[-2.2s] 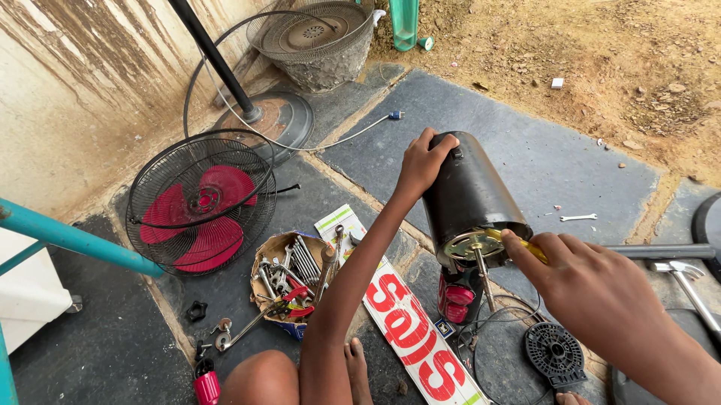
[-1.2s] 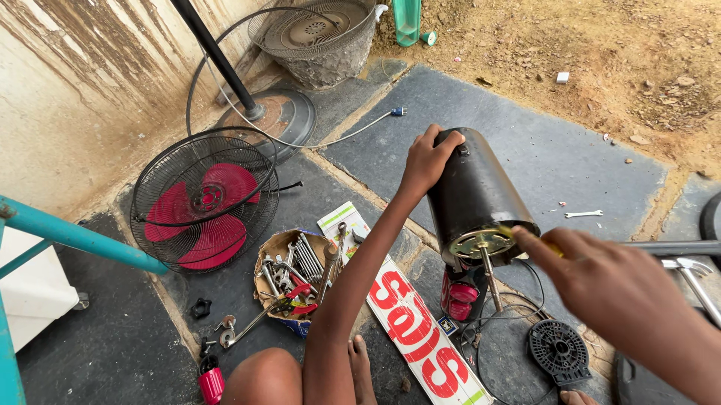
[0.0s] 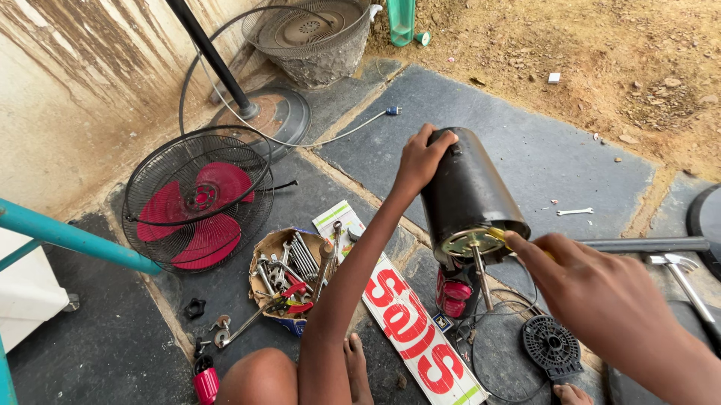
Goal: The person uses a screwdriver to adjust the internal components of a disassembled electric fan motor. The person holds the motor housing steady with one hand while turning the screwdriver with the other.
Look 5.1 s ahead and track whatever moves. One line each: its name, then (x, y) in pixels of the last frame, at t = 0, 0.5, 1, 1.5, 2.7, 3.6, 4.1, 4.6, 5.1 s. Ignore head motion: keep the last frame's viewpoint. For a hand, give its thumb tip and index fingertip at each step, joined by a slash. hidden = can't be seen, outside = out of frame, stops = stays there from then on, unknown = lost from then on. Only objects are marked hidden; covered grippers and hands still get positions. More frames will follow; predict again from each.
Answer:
black cylindrical fan motor: (470, 194) (463, 194) (470, 191) (476, 195) (472, 193) (477, 195) (488, 200) stops
yellow-handled screwdriver: (511, 240) (490, 242) (500, 247) (539, 244) (482, 278) (463, 277) (510, 284) (489, 274) (492, 286)
left hand: (452, 137)/(441, 141) (445, 136)/(434, 140) (450, 136)/(437, 142) (458, 137)/(444, 141) (448, 138)/(437, 145) (460, 141)/(447, 144) (472, 143)/(458, 144) stops
right hand: (540, 275)/(507, 237) (521, 278)/(486, 231) (533, 281)/(489, 231) (573, 283)/(545, 240) (503, 284)/(503, 229) (499, 277)/(458, 249) (509, 261)/(526, 275) (508, 281)/(506, 251) (512, 278)/(499, 255)

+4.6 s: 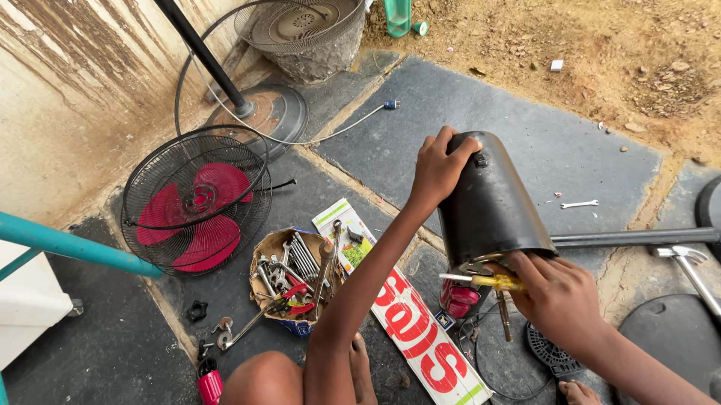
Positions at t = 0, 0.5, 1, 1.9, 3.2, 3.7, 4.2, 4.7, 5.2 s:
black cylindrical fan motor: (491, 200) (492, 199) (493, 202) (485, 200) (466, 195) (472, 196) (493, 190) (484, 193) (486, 198)
yellow-handled screwdriver: (491, 281) (494, 293) (485, 302) (479, 286) (560, 225) (530, 209) (543, 205) (542, 211) outside
left hand: (477, 144)/(463, 144) (475, 143)/(461, 144) (475, 143)/(461, 146) (472, 142)/(460, 145) (449, 135)/(444, 143) (455, 124)/(452, 143) (482, 122)/(476, 132) (472, 125)/(468, 138) (483, 130)/(478, 140)
right hand: (512, 288)/(510, 257) (515, 284)/(502, 261) (489, 325)/(504, 270) (509, 282)/(489, 251) (586, 246)/(585, 228) (543, 225)/(546, 215) (561, 229)/(566, 224) (555, 238)/(564, 240) (617, 223)/(607, 219)

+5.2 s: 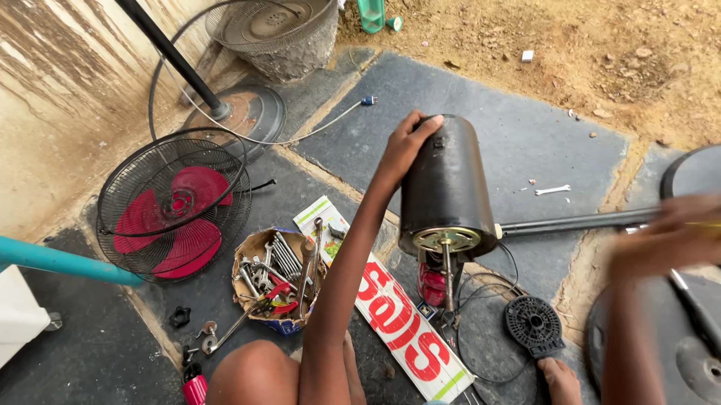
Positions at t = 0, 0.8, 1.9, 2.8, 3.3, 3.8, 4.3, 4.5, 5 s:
black cylindrical fan motor: (446, 186) (461, 171) (464, 170) (464, 173) (442, 177) (441, 175) (445, 178) (444, 178) (449, 180)
yellow-handled screwdriver: (693, 228) (516, 303) (474, 282) (473, 284) (468, 292) (464, 297) (463, 283) (466, 288) (459, 285)
left hand: (439, 119)/(436, 130) (451, 105)/(443, 119) (452, 109)/(442, 122) (447, 110)/(436, 125) (420, 115)/(413, 128) (415, 115)/(408, 129) (415, 115)/(407, 129) (415, 116)/(406, 130) (428, 116)/(419, 127)
right hand: (563, 201)/(557, 199) (543, 339)/(534, 287) (479, 301)/(488, 298) (484, 310)/(490, 293) (460, 301)/(473, 287) (460, 301)/(466, 291) (461, 283)/(467, 275) (467, 288)/(472, 283) (457, 284)/(463, 281)

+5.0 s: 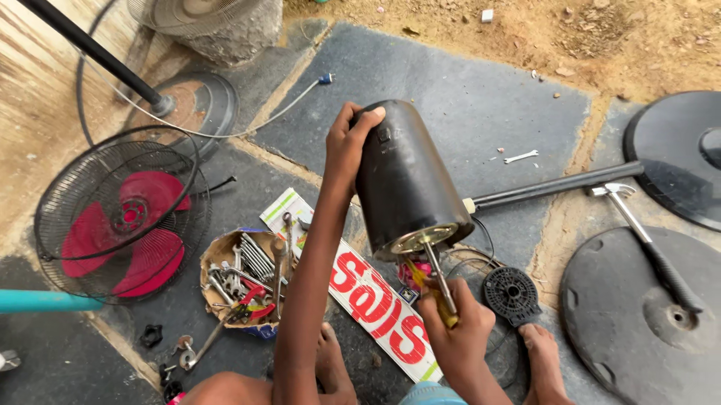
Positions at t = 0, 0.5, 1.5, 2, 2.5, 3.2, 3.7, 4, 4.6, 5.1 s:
black cylindrical fan motor: (408, 178) (414, 173) (394, 169) (398, 173) (401, 172) (397, 166) (400, 164) (398, 167) (400, 165) (405, 165)
yellow-handled screwdriver: (428, 289) (434, 273) (434, 264) (439, 264) (446, 270) (433, 294) (430, 290) (432, 282) (432, 292) (425, 286)
right hand: (426, 288)/(432, 284) (435, 272)/(438, 276) (456, 261)/(447, 262) (454, 261)/(448, 267) (461, 267)/(456, 272) (438, 296)/(438, 295) (441, 302)/(444, 299) (443, 293)/(446, 291) (448, 296)/(447, 295) (436, 289)/(440, 291)

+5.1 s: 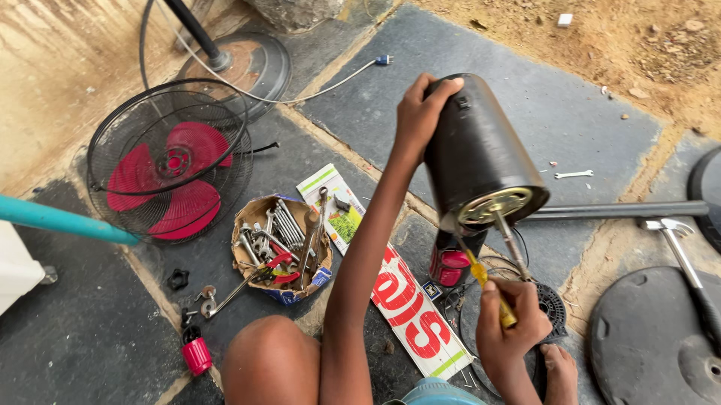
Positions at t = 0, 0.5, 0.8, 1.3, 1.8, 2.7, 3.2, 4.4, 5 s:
black cylindrical fan motor: (481, 152) (486, 148) (491, 141) (494, 142) (496, 147) stops
yellow-handled screwdriver: (482, 277) (486, 270) (496, 260) (492, 254) (486, 259) (493, 254) (485, 252) (491, 256) (490, 259)
left hand: (456, 82)/(443, 99) (454, 79)/(438, 95) (457, 77)/(442, 93) (462, 80)/(448, 95) (467, 83)/(452, 97) (468, 78)/(451, 93) (468, 80)/(453, 95) stops
right hand: (494, 281)/(497, 284) (498, 279)/(501, 279) (504, 268)/(506, 274) (499, 263)/(503, 271) (495, 266)/(500, 270) (498, 262)/(504, 263) (491, 258)/(494, 260) (500, 261)/(498, 265) (500, 261)/(499, 265)

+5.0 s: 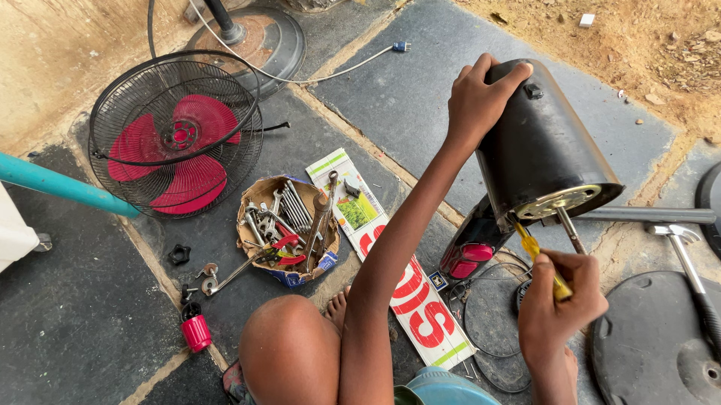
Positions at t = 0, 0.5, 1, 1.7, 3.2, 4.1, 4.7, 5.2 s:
black cylindrical fan motor: (545, 142) (546, 143) (547, 142) (545, 141) (546, 141) (545, 144) (533, 146) (530, 142)
yellow-handled screwdriver: (535, 252) (533, 254) (542, 261) (540, 261) (544, 258) (545, 268) (527, 262) (522, 256)
right hand: (547, 254)/(544, 259) (545, 257)/(544, 261) (557, 265)/(554, 273) (554, 265)/(551, 273) (558, 261)/(556, 265) (566, 271)/(562, 274) (535, 267)/(541, 270) (525, 267)/(533, 264)

